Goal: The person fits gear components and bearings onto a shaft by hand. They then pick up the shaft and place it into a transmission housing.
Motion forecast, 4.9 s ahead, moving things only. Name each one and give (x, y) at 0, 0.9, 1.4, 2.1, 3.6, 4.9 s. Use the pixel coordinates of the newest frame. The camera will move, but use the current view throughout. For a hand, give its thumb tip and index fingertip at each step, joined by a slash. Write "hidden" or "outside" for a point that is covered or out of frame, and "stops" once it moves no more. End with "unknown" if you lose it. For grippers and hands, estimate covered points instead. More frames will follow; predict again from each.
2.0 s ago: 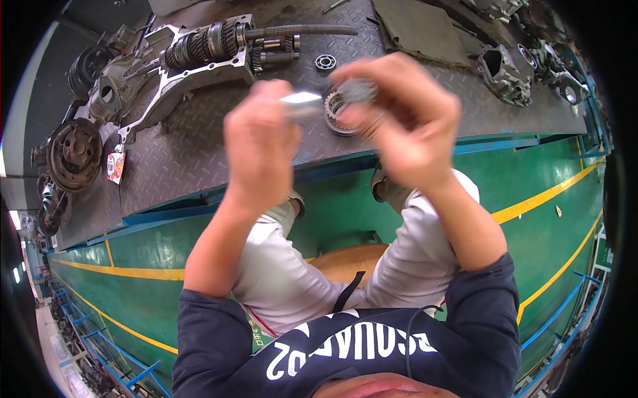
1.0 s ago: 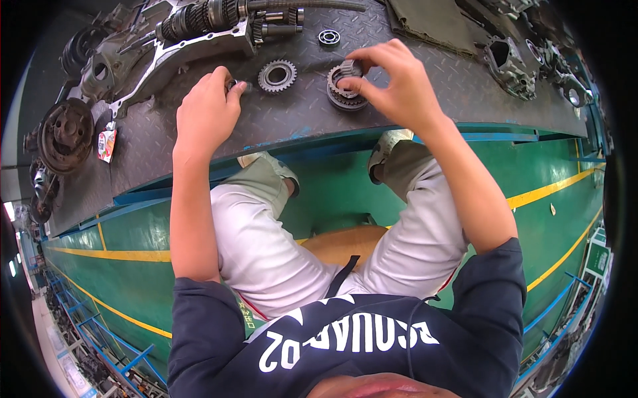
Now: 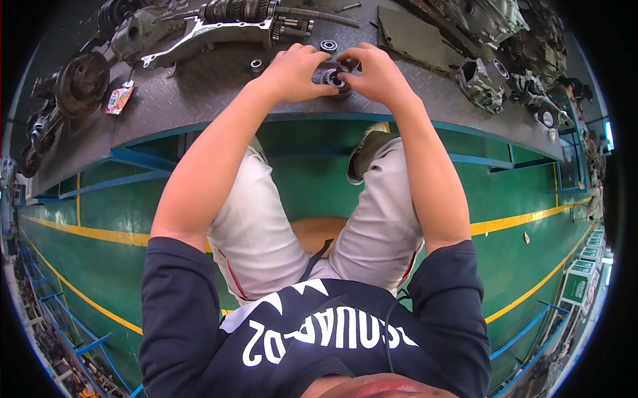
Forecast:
dark needle bearing sleeve: (346, 66) (350, 60) (335, 49) (367, 67) (374, 70) (374, 70)
toothed steel gear: (325, 75) (281, 61) (284, 61) (282, 67) (282, 16) (294, 27)
brass synchronizer ring: hidden hidden hidden (274, 48) (305, 33) (311, 29)
left hand: (330, 89)/(328, 57) (282, 70)/(278, 50) (283, 71)/(281, 49) (272, 55)/(281, 40) (261, 9)/(288, 14) (279, 15)/(303, 23)
right hand: (343, 76)/(340, 61) (345, 62)/(345, 48) (335, 55)/(330, 41) (367, 70)/(365, 55) (293, 53)/(300, 16) (299, 49)/(313, 9)

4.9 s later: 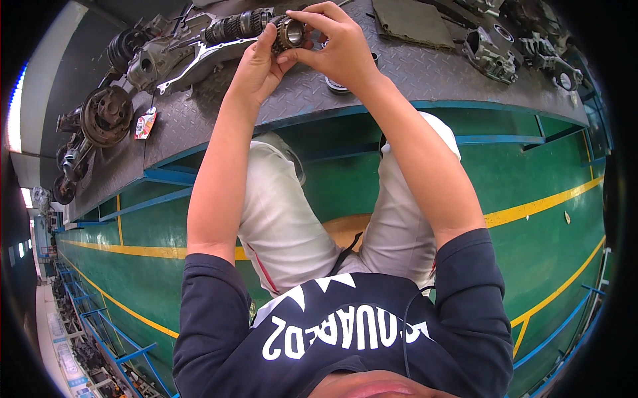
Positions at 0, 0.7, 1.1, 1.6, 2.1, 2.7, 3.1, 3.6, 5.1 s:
silver metal socket: hidden hidden hidden hidden hidden hidden (261, 77) (262, 76) (287, 58)
dark needle bearing sleeve: (374, 58) (374, 58) (374, 58) (374, 58) (374, 58) (374, 58) (374, 58) (366, 59) (304, 69)
toothed steel gear: (284, 34) (283, 34) (285, 35) (287, 43) (288, 50) (299, 74) stops
brass synchronizer ring: (295, 33) (296, 34) (297, 35) (297, 40) (319, 34) (387, 54) (401, 66) hidden (405, 67)
left hand: (265, 27)/(293, 28) (269, 27)/(291, 28) (271, 26)/(293, 29) (279, 28)/(287, 44) (286, 33)/(288, 49) (310, 88)/(295, 62) (276, 89)/(275, 59) (267, 83)/(267, 70) (290, 65)/(289, 53)
right hand: (292, 53)/(293, 13) (289, 56)/(297, 17) (292, 56)/(299, 17) (293, 60)/(299, 27) (316, 49)/(322, 23) (388, 63)/(389, 41) (398, 73)/(402, 57) (368, 62)/(369, 50) (306, 71)/(298, 58)

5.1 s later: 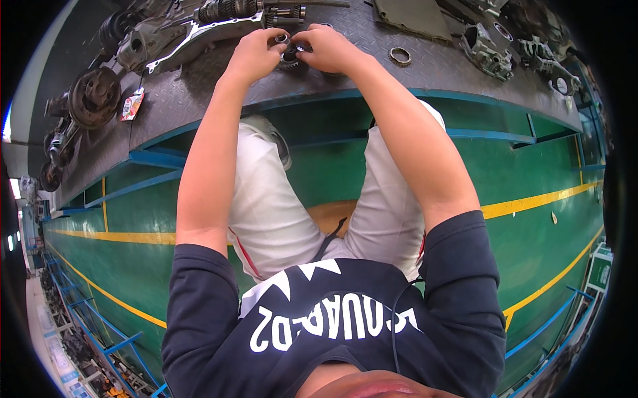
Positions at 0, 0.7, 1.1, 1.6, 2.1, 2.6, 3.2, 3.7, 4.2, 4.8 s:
silver metal socket: (281, 40) (285, 44) (286, 49) (292, 49) (267, 50) (261, 54) hidden hidden (262, 56) (262, 56)
toothed steel gear: (288, 60) (288, 60) (288, 60) (288, 60) (288, 60) (288, 60) (294, 55) (300, 53) hidden hidden
large steel synchronizer sleeve ring: (334, 65) (334, 65) (334, 65) (334, 65) (334, 65) (333, 61) (328, 58) (326, 47) (354, 48) (337, 58)
left hand: (284, 47)/(284, 35) (286, 51)/(285, 37) (286, 55)/(289, 44) (294, 57)/(293, 46) (268, 50)/(266, 40) (262, 59)/(267, 48) (300, 53)/(301, 38) (304, 57)/(307, 42) (327, 71)/(328, 64) (319, 65)/(320, 59)
right hand: (300, 53)/(292, 40) (296, 56)/(292, 42) (309, 46)/(299, 36) (318, 44)/(307, 34) (337, 39)/(321, 30) (336, 77)/(325, 47) (331, 73)/(326, 46) (325, 59)/(323, 31) (352, 62)/(351, 33) (331, 81)/(327, 52)

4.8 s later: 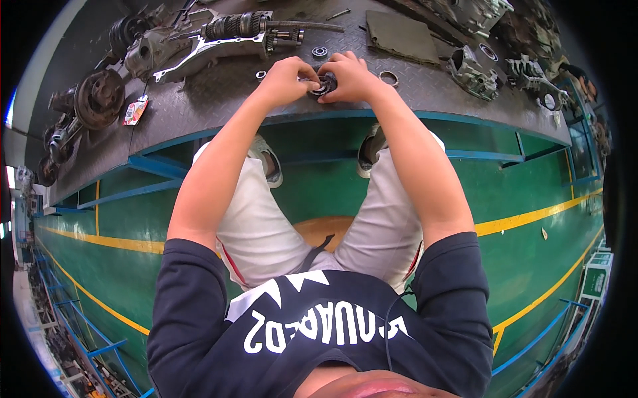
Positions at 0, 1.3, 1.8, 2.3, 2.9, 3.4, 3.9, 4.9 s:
dark splined synchronizer hub: (322, 86) (326, 82) (330, 79) (343, 78) stops
large steel synchronizer sleeve ring: (329, 81) (332, 77) (338, 74) (355, 71) (357, 64) stops
left hand: (313, 87)/(313, 81) (309, 87)/(308, 82) (312, 88)/(311, 82) (321, 97)/(320, 80) (317, 110)/(322, 86) (295, 122)/(299, 104) (282, 102)/(283, 86) (185, 32)/(176, 40)
right hand: (323, 102)/(321, 74) (328, 94)/(329, 73) (334, 92)/(333, 69) (356, 91)/(348, 70) (322, 37)/(323, 24) (319, 37)/(323, 24) (320, 28)/(325, 29) (307, 36)/(323, 37)

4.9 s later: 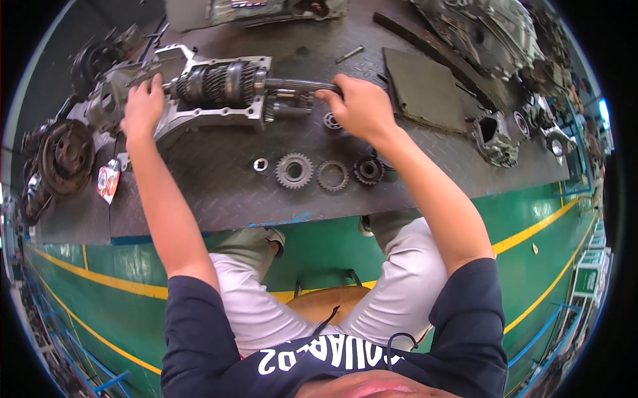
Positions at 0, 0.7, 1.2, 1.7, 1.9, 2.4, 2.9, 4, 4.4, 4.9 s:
transmission shaft with gears: (221, 84) (231, 81) (222, 87) (238, 124) (260, 178) (280, 208) (284, 191) (293, 167) stops
left hand: (158, 76)/(149, 82) (169, 62)/(155, 81) (147, 65)/(150, 76) (128, 87)/(136, 91) (146, 138)/(150, 143) (181, 176)/(183, 180) (192, 169)/(193, 170) (235, 186)/(228, 169) (238, 187)/(237, 168) (253, 192)/(245, 160)
right hand: (320, 93)/(339, 93) (332, 84)/(350, 85) (337, 84)/(357, 88) (385, 134)/(400, 141) (390, 179)/(407, 180) (380, 205)/(395, 205) (385, 183)/(397, 183) (381, 160)/(386, 140) (352, 171)/(347, 144) (347, 177)/(337, 142)

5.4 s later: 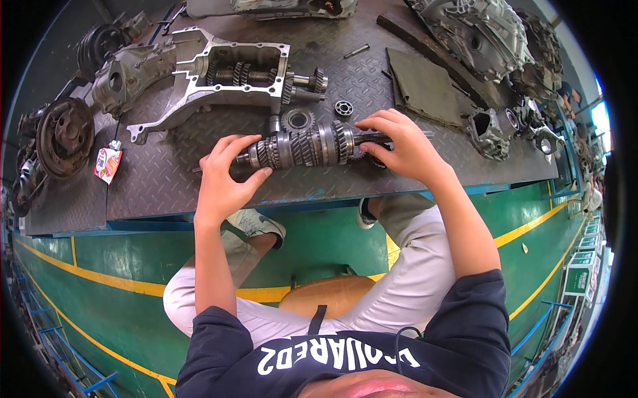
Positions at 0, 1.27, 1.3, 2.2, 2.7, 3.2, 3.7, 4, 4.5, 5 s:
left hand: (265, 172)/(258, 141) (265, 172)/(258, 141) (264, 172)/(257, 142) (268, 176)/(257, 142) (320, 166)/(318, 121) stops
right hand: (366, 149)/(362, 127) (379, 137)/(376, 124) (383, 135)/(381, 122) (374, 152)/(368, 106) (348, 162)/(337, 114) (348, 165)/(336, 120) (349, 164)/(339, 123) (350, 164)/(343, 130) (352, 158)/(341, 129) (349, 163)/(335, 121)

